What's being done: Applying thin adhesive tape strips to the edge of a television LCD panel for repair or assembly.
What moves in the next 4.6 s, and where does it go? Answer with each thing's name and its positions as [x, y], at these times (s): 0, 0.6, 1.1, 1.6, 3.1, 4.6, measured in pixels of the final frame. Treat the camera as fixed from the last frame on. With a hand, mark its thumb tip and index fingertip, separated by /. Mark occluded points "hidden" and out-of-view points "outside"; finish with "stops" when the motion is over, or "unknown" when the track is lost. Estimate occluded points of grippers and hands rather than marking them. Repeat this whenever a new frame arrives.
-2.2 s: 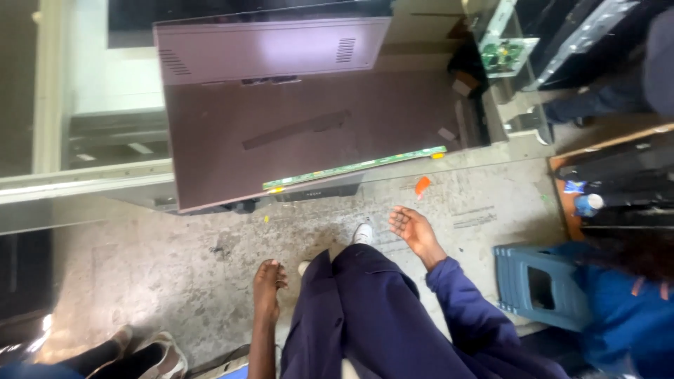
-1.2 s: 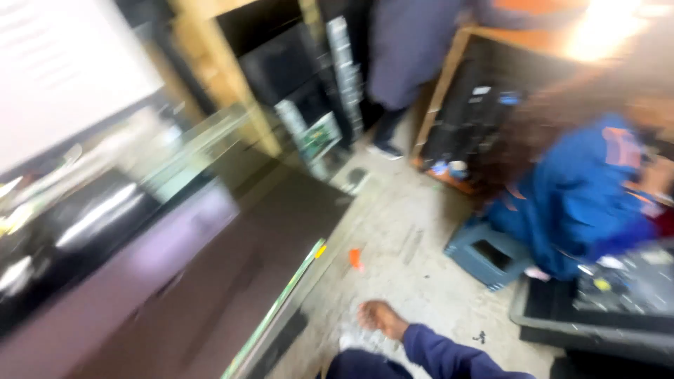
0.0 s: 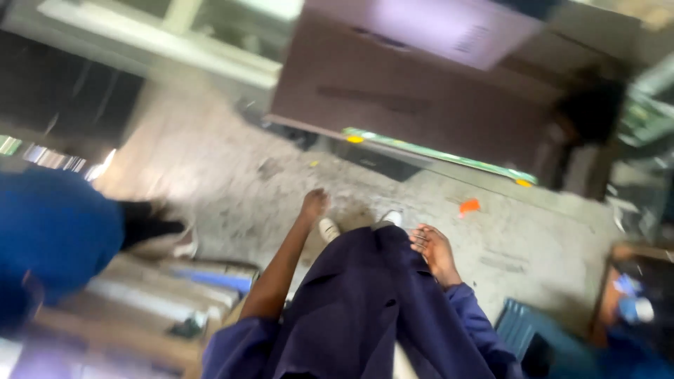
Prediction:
long narrow green circuit board: [440, 156] [416, 150] [414, 153] [416, 164] [410, 170] [417, 171]
left hand: [325, 191]/[324, 189] [450, 156]/[449, 152] [458, 156]/[460, 147] [473, 154]/[472, 158] [467, 167]/[464, 171] [472, 167]/[469, 170]
right hand: [424, 229]/[419, 225] [508, 168]/[515, 159] [516, 165]/[521, 160] [518, 180]/[521, 178] [515, 180]/[515, 182] [523, 176]/[524, 172]

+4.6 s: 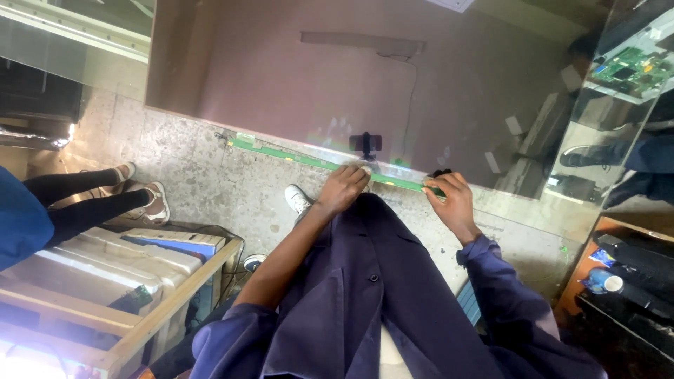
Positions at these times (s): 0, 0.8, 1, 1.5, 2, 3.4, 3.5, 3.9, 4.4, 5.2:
long narrow green circuit board: [335, 167] [333, 167] [333, 167] [333, 168] [329, 168] [302, 166] [305, 168] [307, 166] [307, 165] [301, 167]
small whitish piece of tape: hidden [433, 185] [433, 185] [437, 184] [415, 177] [246, 152] [246, 152] [238, 148] stops
left hand: [368, 177]/[367, 178] [367, 177]/[367, 178] [367, 177]/[366, 178] [366, 178]/[366, 179] [367, 183]/[366, 180] [238, 146]/[250, 148] [240, 145]/[251, 149] [246, 145]/[256, 149] [243, 143]/[251, 149] [241, 144]/[250, 148]
right hand: [426, 186]/[427, 183] [428, 185]/[430, 186] [429, 185]/[431, 186] [437, 182]/[438, 180] [416, 176]/[418, 175] [244, 151]/[248, 143] [246, 150]/[248, 143] [239, 147]/[244, 148] [237, 142]/[247, 148] [235, 142]/[240, 144]

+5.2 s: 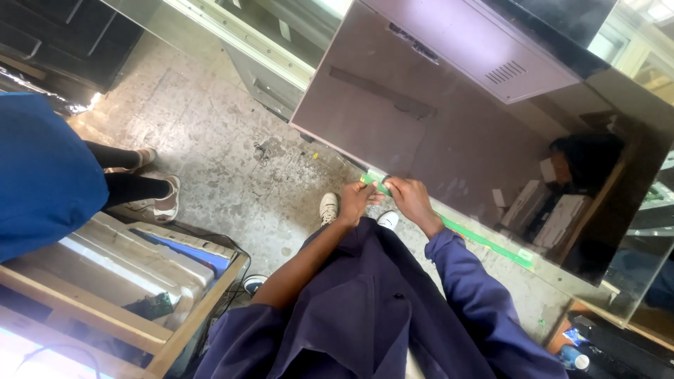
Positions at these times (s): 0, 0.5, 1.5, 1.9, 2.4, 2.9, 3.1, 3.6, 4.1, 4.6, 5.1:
small whitish piece of tape: [383, 189] [384, 189] [386, 186] [384, 187] [382, 187] [382, 187] [382, 187] [381, 187] [397, 179] [416, 195] [435, 212]
right hand: [385, 184]/[385, 186] [385, 189]/[388, 187] [387, 186]/[387, 188] [385, 190]/[388, 187] [386, 188]/[392, 194] [391, 187]/[389, 189] [384, 190]/[389, 187] [386, 187]/[389, 189] [398, 181]/[396, 183] [438, 242]/[433, 249] [465, 258]/[455, 261]

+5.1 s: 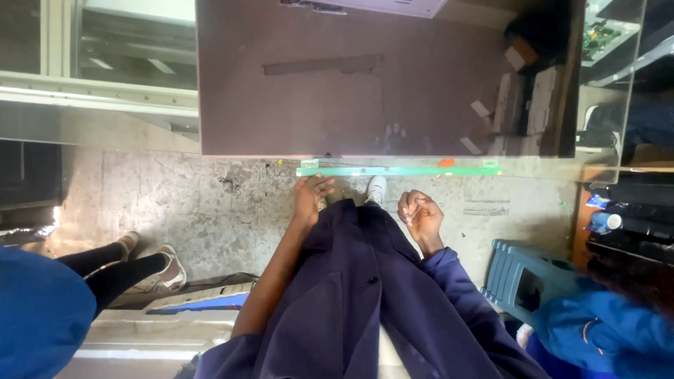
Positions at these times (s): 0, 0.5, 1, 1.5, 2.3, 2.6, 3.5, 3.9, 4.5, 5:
small whitish piece of tape: [376, 172] [402, 178] [389, 170] [390, 174] [427, 177] [433, 186] hidden hidden hidden hidden
left hand: [320, 176]/[321, 175] [331, 177]/[334, 176] [332, 175]/[335, 177] [331, 176]/[333, 178] [328, 179]/[332, 177] [327, 183]/[333, 178] [329, 187]/[332, 182] [330, 191]/[337, 185] [327, 199]/[333, 192] [308, 195]/[313, 188]
right hand: [420, 202]/[413, 209] [402, 177]/[397, 180] [389, 179]/[388, 171] [392, 179]/[388, 176] [434, 186]/[425, 163] [434, 186]/[430, 172] [460, 218]/[456, 213] [462, 200]/[457, 200] [460, 208]/[457, 203] [442, 184]/[430, 192]

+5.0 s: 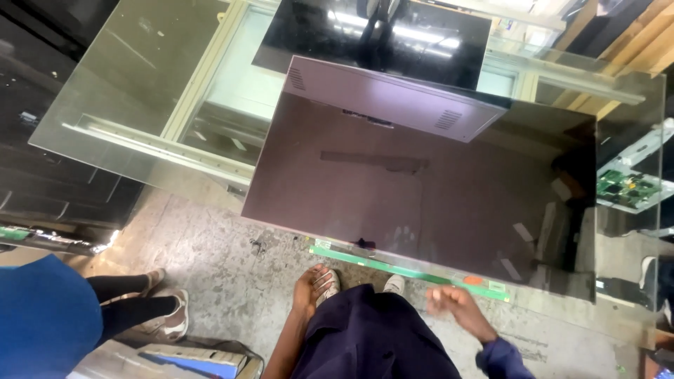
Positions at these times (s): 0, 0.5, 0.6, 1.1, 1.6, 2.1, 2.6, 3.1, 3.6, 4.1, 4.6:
left hand: [314, 270]/[321, 265] [281, 257]/[292, 249] [282, 261]/[293, 253] [288, 273]/[299, 264] [282, 277]/[292, 268] [281, 275]/[291, 265] [274, 261]/[286, 246] [254, 269]/[267, 252] [244, 270]/[256, 253] [234, 271]/[246, 254] [226, 253]/[240, 238]
right hand: [438, 291]/[427, 297] [407, 156]/[415, 138] [387, 196]/[368, 177] [422, 124]/[436, 103] [427, 90]/[444, 69] [390, 120]/[396, 103] [324, 222]/[306, 194] [315, 261]/[312, 246] [287, 249]/[263, 226] [279, 265]/[258, 259] [251, 230]/[232, 205]

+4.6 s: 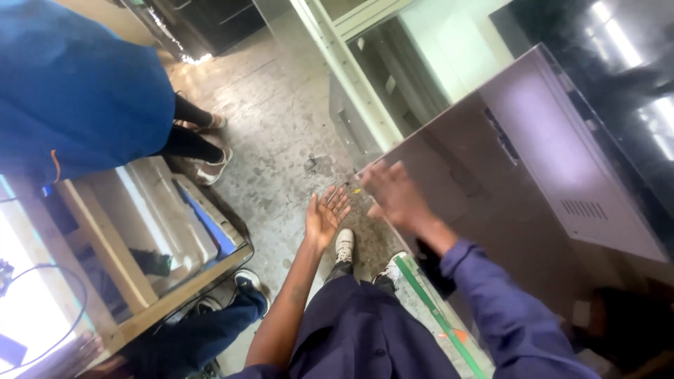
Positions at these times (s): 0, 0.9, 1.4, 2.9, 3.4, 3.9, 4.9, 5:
left hand: [314, 194]/[334, 187] [294, 235]/[304, 229] [297, 226]/[306, 220] unknown
right hand: [368, 212]/[367, 171] [533, 77]/[565, 59] [435, 114]/[463, 86] [562, 365]/[598, 371] outside outside/[514, 359] outside unknown

